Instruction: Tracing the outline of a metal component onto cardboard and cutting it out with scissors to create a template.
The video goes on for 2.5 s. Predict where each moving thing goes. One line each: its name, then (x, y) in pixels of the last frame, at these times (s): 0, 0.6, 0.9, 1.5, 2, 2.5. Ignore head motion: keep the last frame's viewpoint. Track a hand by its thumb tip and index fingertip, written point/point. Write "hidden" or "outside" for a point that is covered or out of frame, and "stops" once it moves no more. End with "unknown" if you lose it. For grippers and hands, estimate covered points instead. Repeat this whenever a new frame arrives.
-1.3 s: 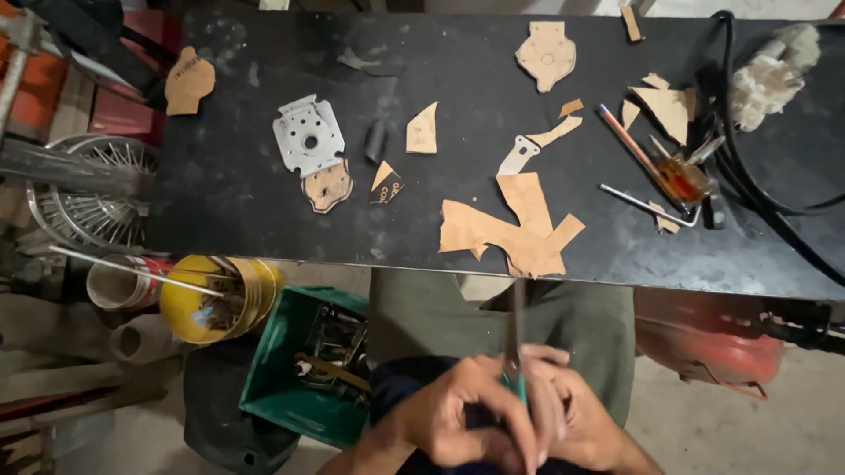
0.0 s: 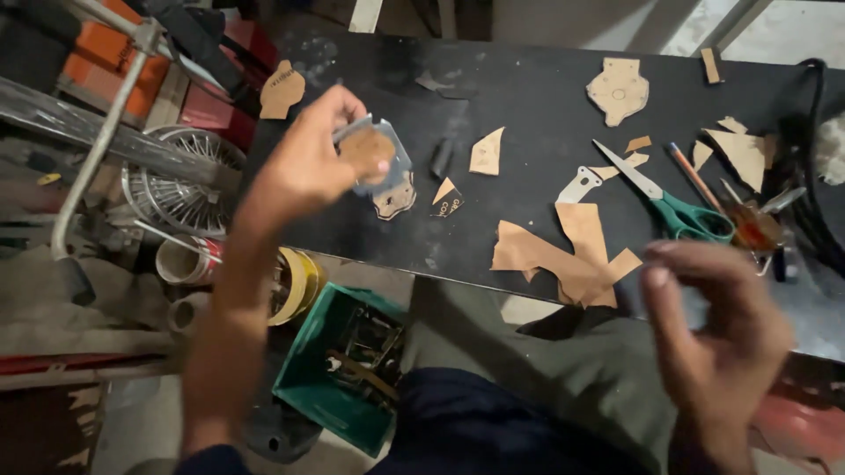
gray metal plate with holes: (374, 153) (583, 306) (581, 311) (565, 310) (575, 327) (586, 334)
rounded brown cardboard template: (366, 153) (564, 309) (570, 320) (587, 317) hidden hidden
left hand: (391, 169)/(369, 132) (568, 303)/(561, 264) (566, 304)/(562, 274) (544, 300)/(544, 271) (548, 305)/(548, 283) (561, 316)/(561, 299)
right hand: (651, 266)/(663, 250) (582, 329)/(584, 307) (588, 340)/(587, 309) (600, 333)/(589, 305) (629, 333)/(589, 321) (592, 351)/(585, 320)

